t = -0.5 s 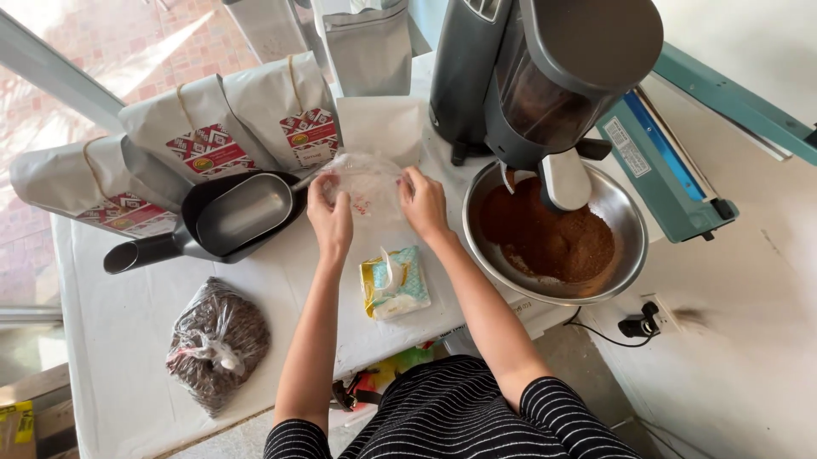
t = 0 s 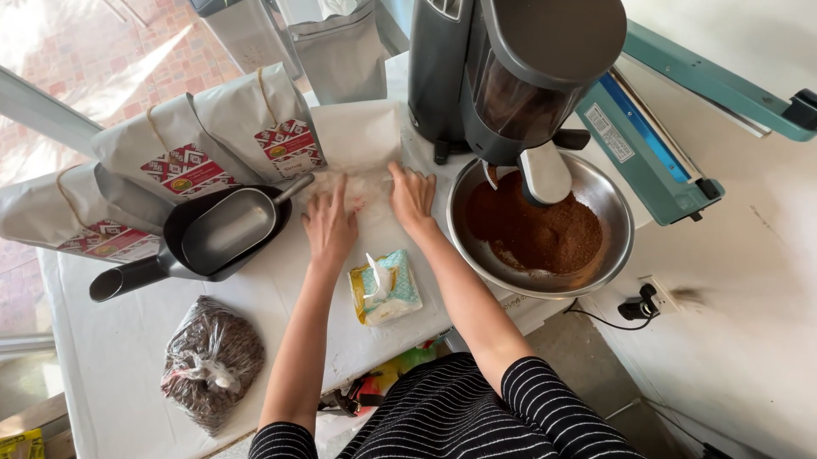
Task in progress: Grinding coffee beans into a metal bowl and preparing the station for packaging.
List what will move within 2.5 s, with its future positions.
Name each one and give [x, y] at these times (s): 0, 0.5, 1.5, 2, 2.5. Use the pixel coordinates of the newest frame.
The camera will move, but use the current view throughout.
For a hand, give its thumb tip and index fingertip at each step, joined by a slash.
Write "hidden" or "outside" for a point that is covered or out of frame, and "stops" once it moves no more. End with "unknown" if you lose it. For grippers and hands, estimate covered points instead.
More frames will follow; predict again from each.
teal and yellow tissue pack: [384, 287] [384, 287] [384, 287] [383, 279] [419, 261]
left hand: [351, 215]/[341, 175] [368, 224]/[347, 199] [355, 213]/[343, 203] [356, 222]/[348, 204] [418, 225]/[416, 205]
right hand: [399, 178]/[392, 172] [399, 188]/[392, 181] [402, 331]/[392, 275] [414, 299]/[405, 283] [481, 321]/[475, 305]

